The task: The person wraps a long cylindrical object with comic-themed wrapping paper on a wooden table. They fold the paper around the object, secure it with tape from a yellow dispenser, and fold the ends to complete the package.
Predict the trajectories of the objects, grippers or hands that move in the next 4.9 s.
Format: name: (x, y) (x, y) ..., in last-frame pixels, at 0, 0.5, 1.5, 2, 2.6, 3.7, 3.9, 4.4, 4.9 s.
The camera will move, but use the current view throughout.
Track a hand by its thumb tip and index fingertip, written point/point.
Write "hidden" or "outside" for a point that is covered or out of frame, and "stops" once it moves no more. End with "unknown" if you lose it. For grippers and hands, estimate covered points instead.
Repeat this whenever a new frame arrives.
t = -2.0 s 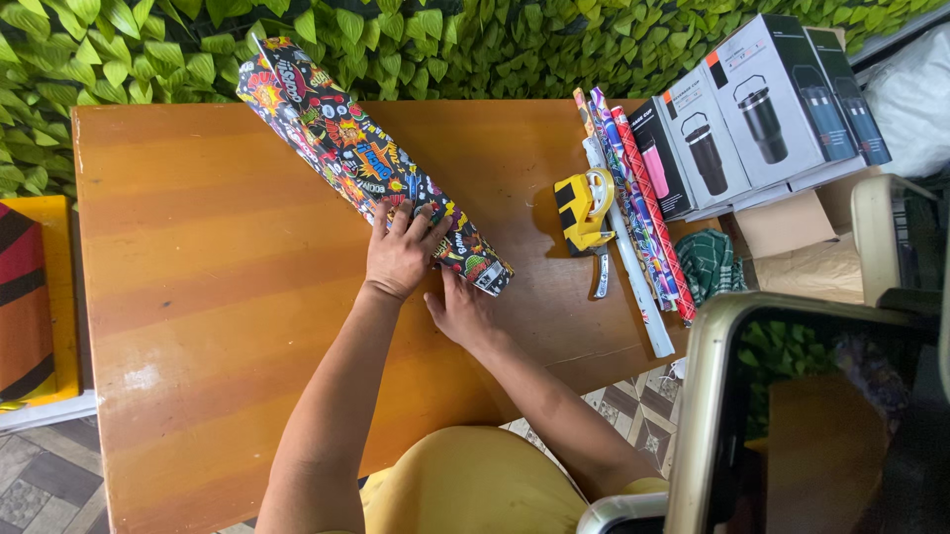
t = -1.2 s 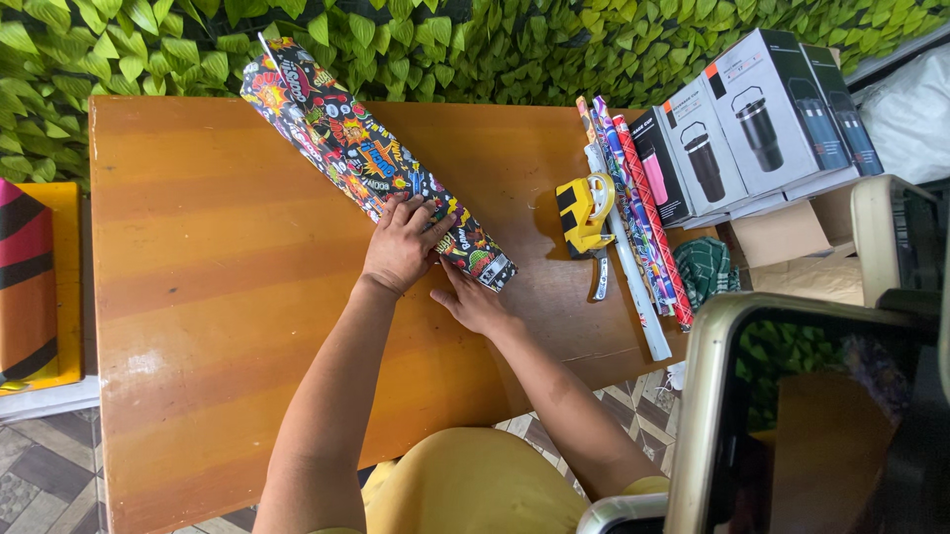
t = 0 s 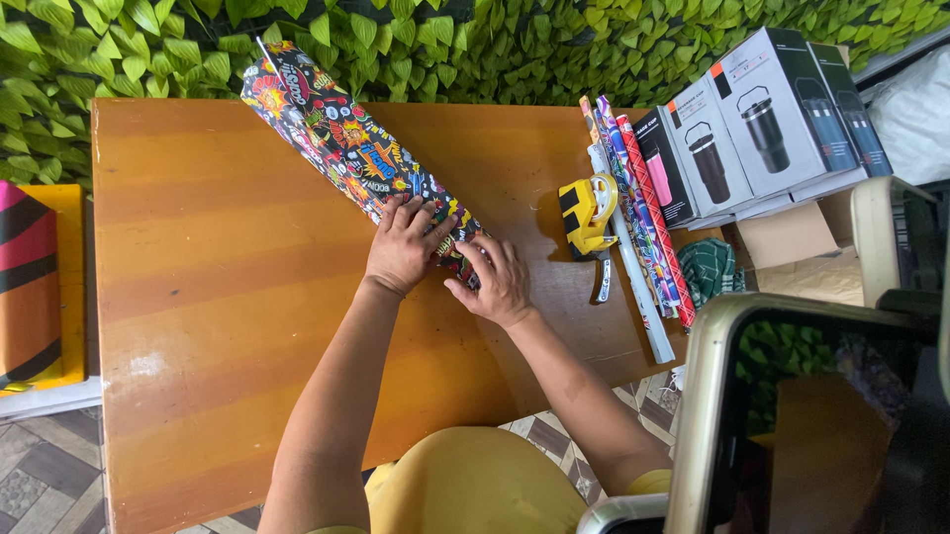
long package in comic-print wrapping paper: (370, 157) (365, 160) (365, 159) (366, 161) (368, 161) (357, 159) stops
left hand: (437, 253)/(456, 214) (440, 250)/(456, 214) (439, 243)/(455, 213) (439, 242)/(454, 212) (437, 237)/(453, 213) (433, 236)/(450, 210) (430, 235)/(451, 209) (434, 238)/(448, 212) (453, 248)/(456, 208)
right hand: (445, 279)/(460, 241) (477, 275)/(467, 247) (483, 282)/(480, 274) (483, 275)/(493, 260) (480, 257)/(469, 246) (462, 257)/(468, 204) (471, 255)/(474, 209) (487, 247)/(478, 203) (476, 244)/(472, 206)

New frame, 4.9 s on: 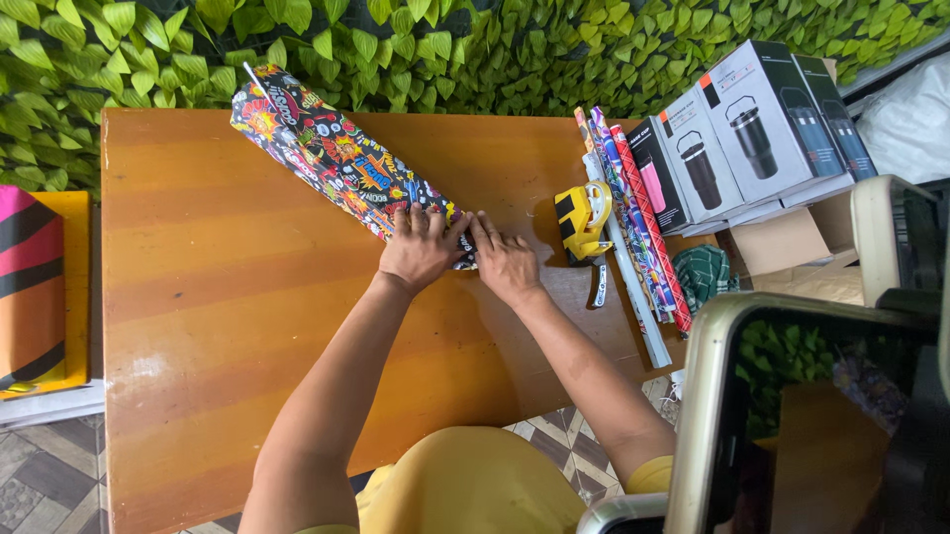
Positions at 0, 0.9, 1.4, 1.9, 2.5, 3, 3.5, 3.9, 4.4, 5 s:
left hand: (459, 253)/(461, 214) (449, 248)/(472, 230) (462, 253)/(465, 227) (448, 243)/(467, 214) (440, 240)/(459, 208) (450, 240)/(460, 205) (460, 246)/(465, 213) (452, 234)/(461, 217) (456, 241)/(461, 227) (454, 229)/(468, 186)
right hand: (481, 250)/(477, 213) (482, 254)/(479, 241) (491, 261)/(479, 232) (489, 263)/(496, 255) (492, 275)/(496, 227) (454, 239)/(475, 228) (466, 260)/(479, 232) (478, 253)/(484, 239) (464, 247)/(475, 238) (455, 238)/(470, 230)

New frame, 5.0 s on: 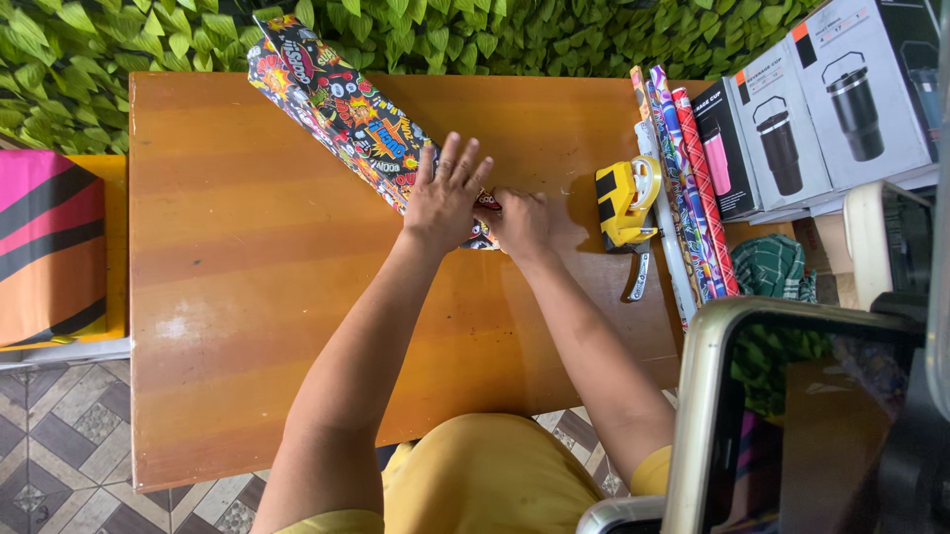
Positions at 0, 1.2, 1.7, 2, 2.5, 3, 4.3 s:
left hand: (469, 202)/(486, 155) (473, 212)/(470, 175) (465, 216)/(473, 170) (463, 211)/(472, 171) (489, 216)/(468, 174) (468, 209)/(470, 170) (458, 219)/(474, 173)
right hand: (471, 212)/(488, 203) (475, 212)/(492, 196) (482, 224)/(492, 212) (484, 232)/(490, 226) (485, 239)/(483, 230) (471, 249)/(470, 226) (472, 214)/(470, 205)

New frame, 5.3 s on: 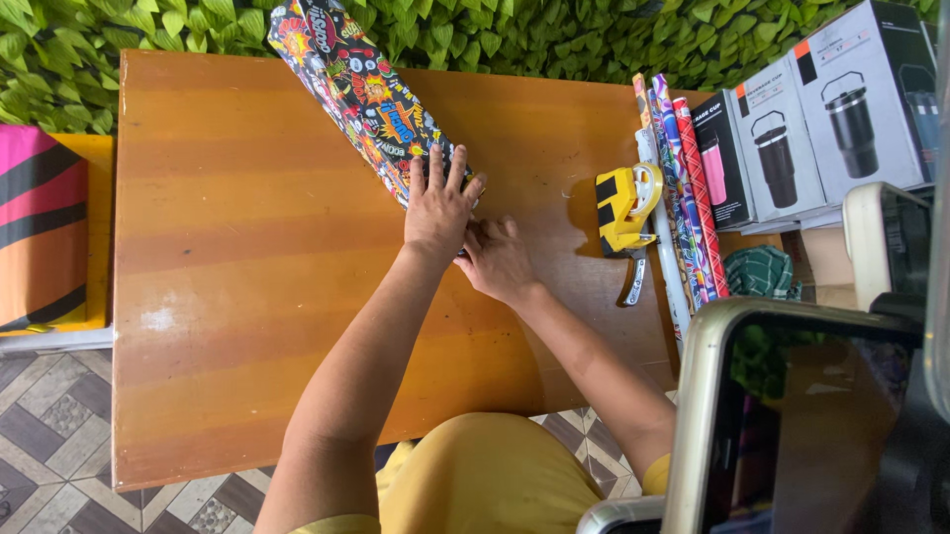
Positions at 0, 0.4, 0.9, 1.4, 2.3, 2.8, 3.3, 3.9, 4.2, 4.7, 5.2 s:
long package in comic-print wrapping paper: (384, 116) (386, 121) (410, 125) stops
left hand: (458, 231)/(478, 175) (451, 224)/(481, 164) (433, 234)/(461, 208) (432, 241)/(434, 218) (443, 292)/(439, 272) (438, 276)/(438, 269) (442, 276)/(424, 267) (406, 259)/(388, 246) (435, 284)/(431, 272) (444, 268)/(447, 244) (442, 251)/(439, 241)
right hand: (454, 257)/(461, 228) (476, 219)/(501, 184) (454, 249)/(453, 208) (452, 242)/(453, 208) (445, 243)/(447, 206) (446, 244)/(447, 205) (447, 243)/(449, 203) (446, 244)/(449, 204) (446, 241)/(449, 203) (453, 235)/(451, 203) (444, 248)/(453, 207)

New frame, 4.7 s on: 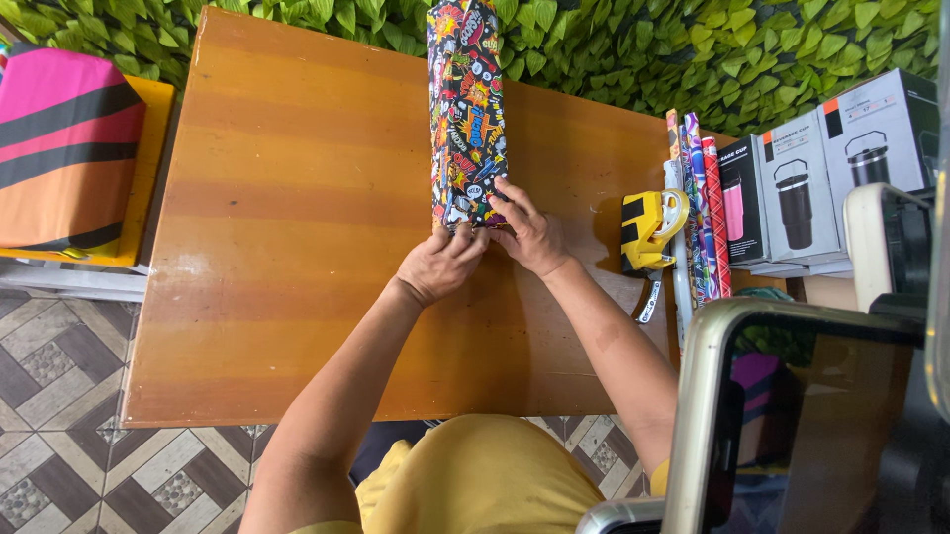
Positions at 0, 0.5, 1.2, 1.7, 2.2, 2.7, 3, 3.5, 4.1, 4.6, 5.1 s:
left hand: (474, 258)/(480, 236) (474, 242)/(473, 233) (469, 239)/(477, 230) (455, 232)/(483, 203) (448, 231)/(482, 204) (450, 235)/(482, 204) (448, 235)/(484, 206) (453, 229)/(482, 207) (465, 241)/(476, 211) (462, 232)/(480, 212) (450, 254)/(434, 223)
right hand: (486, 230)/(492, 198) (474, 241)/(492, 202) (481, 234)/(490, 204) (477, 236)/(489, 204) (475, 249)/(486, 236) (474, 246)/(468, 243) (479, 250)/(475, 252) (476, 237)/(482, 239) (476, 233)/(482, 201) (470, 241)/(483, 203) (473, 236)/(484, 209)

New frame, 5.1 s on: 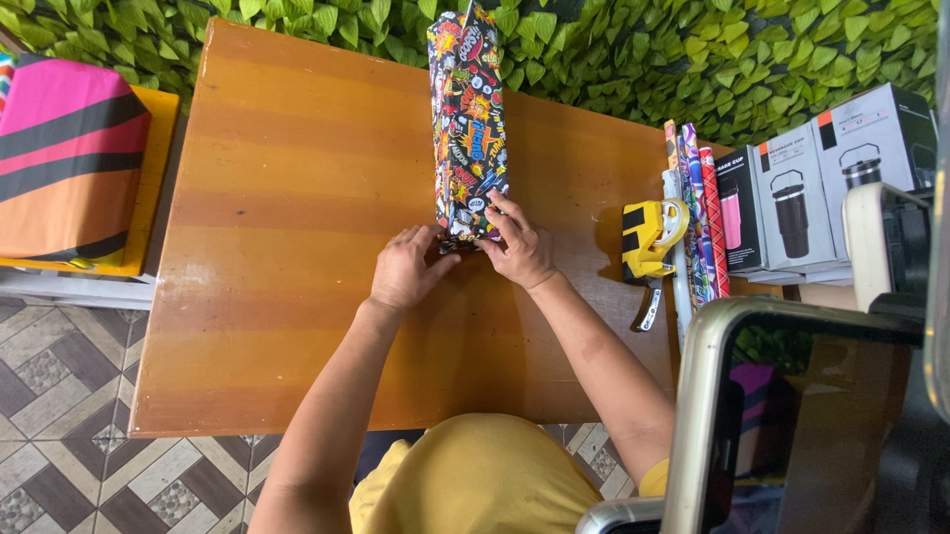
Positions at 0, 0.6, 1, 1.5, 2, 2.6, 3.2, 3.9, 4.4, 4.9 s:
left hand: (455, 259)/(438, 229) (450, 254)/(443, 246) (440, 239)/(437, 230) (440, 231)/(440, 226) (438, 234)/(442, 230) (474, 263)/(481, 211) (473, 249)/(485, 207) (467, 250)/(483, 208) (460, 237)/(482, 207) (469, 250)/(489, 211)
right hand: (477, 242)/(489, 215) (477, 239)/(490, 213) (475, 239)/(488, 211) (475, 238)/(490, 212) (475, 239)/(489, 213) (478, 238)/(485, 208) (475, 248)/(489, 216) (479, 244)/(487, 209) (478, 250)/(490, 211) (504, 253)/(522, 216)

